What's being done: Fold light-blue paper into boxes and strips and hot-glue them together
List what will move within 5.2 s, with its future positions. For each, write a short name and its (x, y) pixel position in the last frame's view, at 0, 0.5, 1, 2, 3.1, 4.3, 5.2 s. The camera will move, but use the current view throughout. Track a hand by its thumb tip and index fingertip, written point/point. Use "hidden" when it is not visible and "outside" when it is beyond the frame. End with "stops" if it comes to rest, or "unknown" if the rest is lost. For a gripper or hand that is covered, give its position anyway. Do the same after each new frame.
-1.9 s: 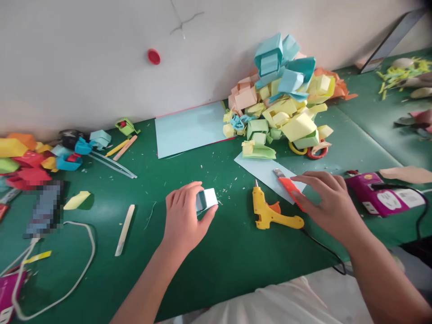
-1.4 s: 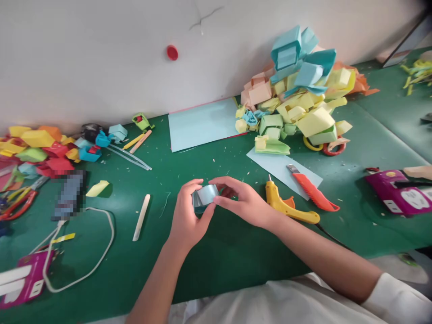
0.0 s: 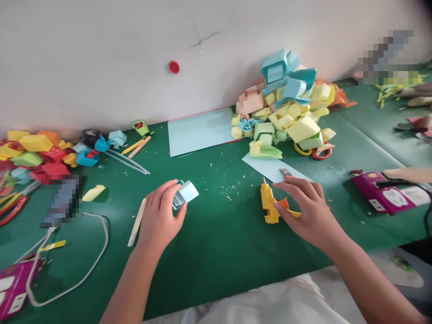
light-blue paper box assembly: (184, 193) (184, 191) (196, 188) (181, 194) stops
light-blue paper strip: (271, 168) (271, 168) (271, 168) (281, 170) (248, 232) (240, 215) (244, 218)
yellow hot glue gun: (271, 204) (271, 204) (277, 206) (302, 204) (314, 198) stops
left hand: (183, 201)/(183, 185) (198, 205)/(194, 192) (198, 190)/(203, 183) (271, 183)/(275, 169) (228, 221)/(226, 209) (220, 202)/(234, 188) (225, 198)/(229, 196)
right hand: (278, 204)/(273, 188) (286, 214)/(280, 196) (287, 213)/(283, 194) (317, 214)/(313, 203) (324, 210)/(316, 198) (246, 196)/(241, 173) (259, 191)/(258, 190)

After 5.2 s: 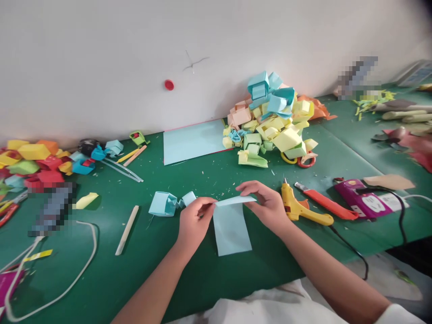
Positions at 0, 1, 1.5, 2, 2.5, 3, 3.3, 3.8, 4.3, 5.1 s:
light-blue paper strip: (232, 225) (244, 235) stops
left hand: (213, 205)/(217, 204) (232, 230)/(238, 231) (227, 233)/(231, 241) (221, 226)/(225, 230) (229, 229)/(235, 235) (225, 230)/(228, 242) (222, 232)/(228, 241) (219, 229)/(220, 237) (223, 222)/(228, 227) (221, 208)/(224, 204)
right hand: (243, 198)/(242, 197) (238, 230)/(239, 211) (235, 228)/(231, 211) (235, 227)/(231, 209) (234, 229)/(231, 207) (233, 228)/(226, 209) (232, 231)/(226, 208) (234, 242)/(231, 208) (239, 224)/(238, 223) (237, 201)/(233, 192)

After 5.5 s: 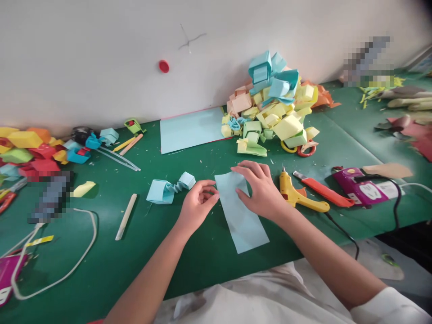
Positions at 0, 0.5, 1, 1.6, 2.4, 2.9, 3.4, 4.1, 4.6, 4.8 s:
light-blue paper strip: (241, 212) (246, 224) (247, 233) (247, 219) stops
left hand: (218, 194)/(215, 184) (220, 204)/(222, 186) (201, 199)/(205, 199) (210, 200)/(213, 201) (211, 203)/(214, 203) (213, 203)/(215, 204) (212, 203)/(215, 203) (210, 201)/(215, 202) (210, 202)/(216, 203) (216, 203)/(223, 200)
right hand: (239, 188)/(232, 171) (230, 194)/(219, 189) (221, 205)/(219, 209) (345, 180)/(344, 186) (300, 158)/(297, 160) (304, 156)/(299, 158) (296, 162)/(298, 165) (289, 165)/(285, 166) (295, 166)/(289, 166) (307, 174)/(300, 173)

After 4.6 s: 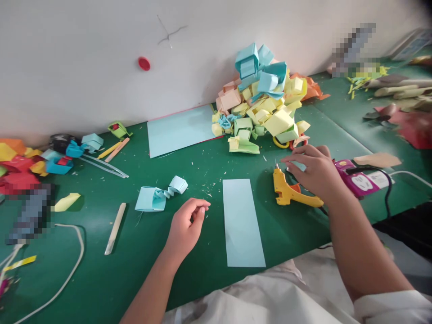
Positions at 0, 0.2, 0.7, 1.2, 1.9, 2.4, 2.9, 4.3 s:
light-blue paper strip: (243, 222) (243, 222) (241, 230) (235, 217) (243, 222) (224, 203) (222, 202) (217, 199)
left hand: (204, 208)/(210, 208) (210, 208)/(217, 204) (227, 197)/(229, 189) (215, 195)/(223, 182) (249, 245)/(247, 217) (223, 222)/(230, 209) (226, 226)/(226, 207) (208, 214)/(221, 203)
right hand: (288, 164)/(282, 163) (301, 171)/(293, 171) (257, 214)/(246, 215) (237, 189)/(231, 191) (262, 219)/(247, 222) (243, 211)/(234, 210) (237, 217)/(229, 207) (240, 212)/(227, 207)

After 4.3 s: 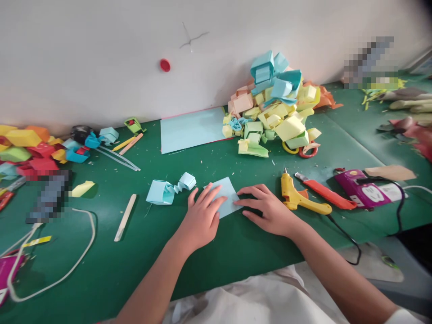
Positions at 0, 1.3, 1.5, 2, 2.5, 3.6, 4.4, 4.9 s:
light-blue paper strip: (224, 197) (224, 197) (224, 197) (222, 199) (227, 205) (228, 218) (230, 209) (230, 208)
left hand: (214, 210)/(227, 201) (213, 212)/(226, 202) (216, 213)/(226, 198) (215, 213)/(218, 190) (216, 220)/(222, 191) (221, 200)/(228, 193) (216, 200)/(223, 202) (214, 201)/(221, 203)
right hand: (246, 211)/(234, 205) (244, 211)/(235, 208) (231, 205)/(222, 192) (226, 199)/(221, 180) (228, 197)/(226, 176) (233, 200)/(232, 200) (245, 198)/(237, 199) (244, 200)/(237, 200)

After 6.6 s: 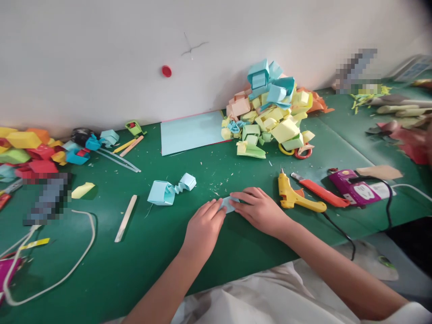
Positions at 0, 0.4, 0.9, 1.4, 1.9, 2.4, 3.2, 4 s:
light-blue paper strip: (227, 204) (228, 204) (224, 208) (222, 208) (226, 207) (225, 208) (224, 213) (224, 214)
left hand: (222, 215)/(227, 211) (220, 216)/(227, 211) (216, 227)/(226, 212) (215, 233)/(225, 215) (217, 210)/(219, 209) (217, 207)/(222, 207) (218, 218)/(223, 212) (221, 237)/(222, 212)
right hand: (238, 208)/(230, 204) (237, 211)/(229, 205) (235, 214)/(229, 193) (241, 222)/(230, 204) (233, 202)/(229, 199) (234, 203)/(231, 209) (234, 220)/(226, 219) (232, 236)/(224, 210)

